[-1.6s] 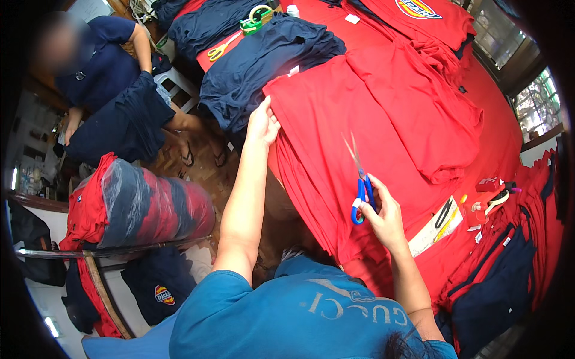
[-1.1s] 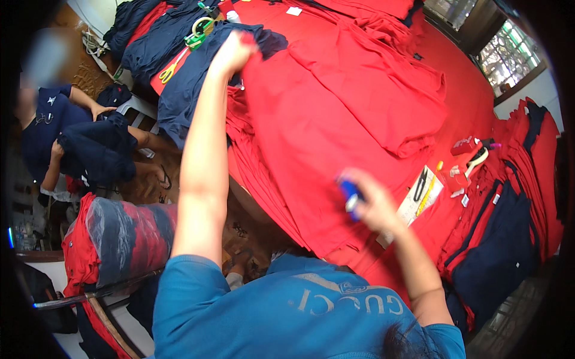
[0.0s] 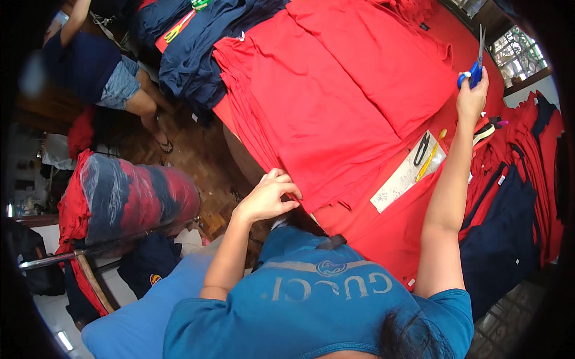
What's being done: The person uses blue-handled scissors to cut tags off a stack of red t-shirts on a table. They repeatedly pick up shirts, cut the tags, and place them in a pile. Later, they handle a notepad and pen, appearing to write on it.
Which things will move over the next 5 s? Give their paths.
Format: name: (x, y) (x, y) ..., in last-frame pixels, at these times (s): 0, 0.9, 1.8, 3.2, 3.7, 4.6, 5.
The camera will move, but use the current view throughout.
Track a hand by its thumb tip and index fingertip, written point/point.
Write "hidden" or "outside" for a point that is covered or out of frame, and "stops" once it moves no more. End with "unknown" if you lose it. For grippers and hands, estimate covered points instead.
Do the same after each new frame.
blue-handled scissors: (476, 68) (352, 202) (356, 192) (299, 199) (328, 214) (331, 200) (489, 152)
red t-shirt: (310, 121) (309, 124) (311, 113) (312, 128) (309, 117) (305, 116) (394, 69)
left hand: (298, 206)/(295, 196) (302, 187)/(305, 188) (203, 72)/(238, 58) (250, 104)/(239, 102) (234, 81)/(237, 90) (226, 42)/(224, 46) outside
right hand: (465, 73)/(479, 67) (354, 225)/(358, 197) (357, 214)/(360, 187) (317, 212)/(306, 182) (342, 225)/(326, 204) (346, 215)/(331, 190) (478, 145)/(495, 132)

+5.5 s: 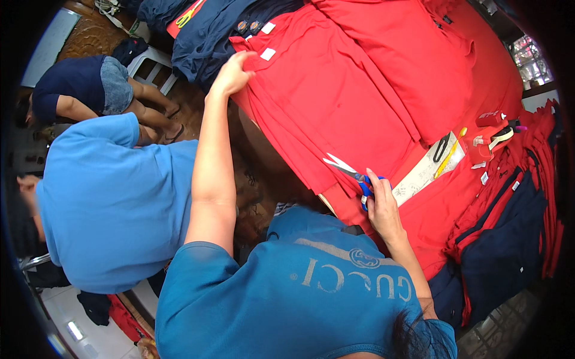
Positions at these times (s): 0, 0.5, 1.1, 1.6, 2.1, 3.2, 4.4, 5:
blue-handled scissors: (359, 178) (367, 182) (364, 186) (333, 122) (299, 85) (294, 73) stops
red t-shirt: (328, 117) (323, 99) (325, 108) (320, 107) (328, 93) (329, 91) (331, 98) (332, 99)
left hand: (251, 72)/(255, 54) (230, 30)/(236, 24) (238, 58)/(228, 57) (246, 61)/(244, 63) (249, 60)/(250, 52) (261, 54)/(259, 42) (269, 61)/(268, 44) (269, 57)/(267, 43)
right hand: (371, 198)/(370, 170) (384, 201)/(370, 174) (377, 205)/(369, 179) (338, 146)/(336, 120) (308, 109)/(311, 81) (307, 91)/(302, 69) stops

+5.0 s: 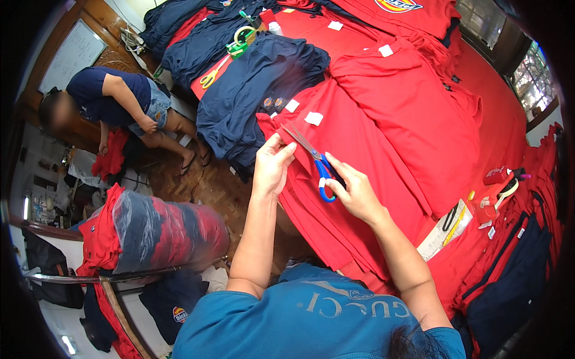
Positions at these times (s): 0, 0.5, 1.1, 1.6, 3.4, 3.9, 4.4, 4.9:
blue-handled scissors: (319, 159) (322, 170) (375, 257) (523, 176) (373, 261) (535, 153) (379, 243) (373, 255)
red t-shirt: (350, 180) (348, 176) (348, 182) (427, 131) (407, 129) hidden hidden hidden
red t-shirt: hidden hidden hidden (344, 186) (343, 187) (435, 129) (424, 161) (424, 161)
red t-shirt: hidden hidden hidden hidden hidden (348, 181) (337, 186) (341, 189)
left hand: (295, 144)/(292, 127) (278, 135)/(276, 129) (289, 133)/(281, 120) (297, 67)/(300, 64) (313, 184)/(300, 182) (273, 181)/(271, 175) (316, 233)/(311, 243) (327, 242)/(323, 248)
right hand: (327, 182)/(329, 153) (333, 194)/(330, 172) (384, 273)/(382, 248) (512, 187)/(524, 167) (384, 275)/(375, 254) (518, 140)/(528, 132) (379, 262)/(381, 237) (372, 276)/(376, 252)

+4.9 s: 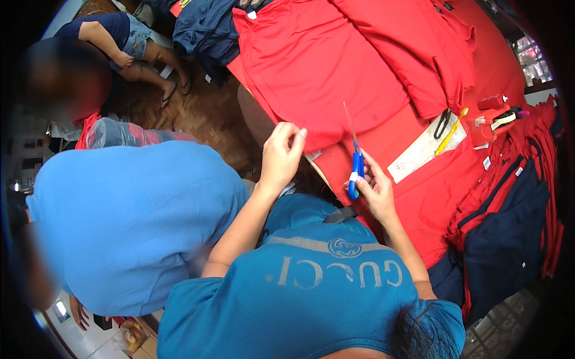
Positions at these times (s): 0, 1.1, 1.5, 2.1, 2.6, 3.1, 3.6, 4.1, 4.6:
blue-handled scissors: (357, 154) (348, 140) (356, 144) (367, 129) (355, 136) (339, 125) (335, 145) (376, 125) (371, 121)
left hand: (302, 130)/(298, 138) (324, 148)/(328, 147) (288, 92)/(294, 92) (303, 117)/(296, 92) (294, 107)/(293, 97) (294, 105)/(294, 93) (283, 103)/(283, 96) (321, 96)/(319, 78) (340, 135)/(325, 90)
right hand: (355, 179)/(360, 153) (344, 167)/(353, 138) (355, 170)/(362, 142) (366, 154)/(373, 127) (357, 162)/(364, 135) (345, 149)/(350, 122) (337, 172)/(353, 132) (374, 149)/(387, 122) (372, 146)/(381, 121)

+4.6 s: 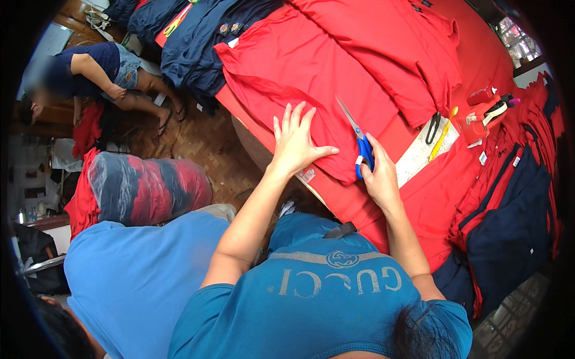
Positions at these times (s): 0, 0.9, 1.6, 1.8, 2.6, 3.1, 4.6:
blue-handled scissors: (360, 136) (359, 138) (315, 183) (332, 141) (327, 156) (328, 158) (305, 127)
left hand: (331, 153)/(312, 110) (325, 191)/(342, 182) (233, 91)/(256, 85) (277, 123)/(273, 117) (289, 139)/(290, 127) (293, 139)/(292, 125) (280, 115)/(281, 101)
right hand: (363, 160)/(370, 134) (363, 162)/(367, 139) (334, 196)/(323, 170) (339, 165)/(340, 138) (339, 184)/(339, 152) (338, 183)/(337, 153) (317, 157)/(319, 124)

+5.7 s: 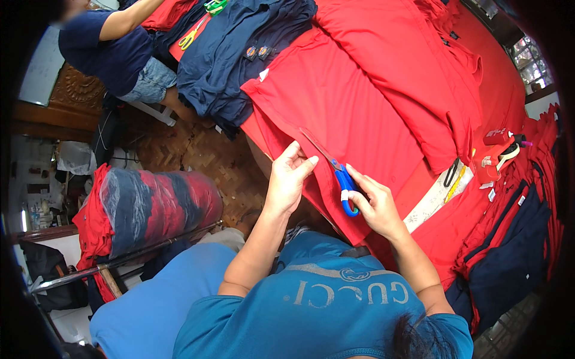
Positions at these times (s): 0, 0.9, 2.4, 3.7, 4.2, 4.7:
blue-handled scissors: (339, 169) (341, 129) (318, 135) (317, 129) (322, 125) (320, 137)
red t-shirt: (337, 126) (337, 129) (339, 130) (348, 131) stops
left hand: (316, 158)/(316, 141) (319, 158)/(314, 137) (285, 115)/(285, 99) (288, 110)/(289, 94) (298, 116)/(297, 102) (287, 121)/(278, 122)
right hand: (349, 193)/(349, 165) (336, 160)/(345, 130) (331, 160)/(332, 132) (330, 157)/(333, 128) (335, 151)/(335, 124) (336, 159)/(329, 139)

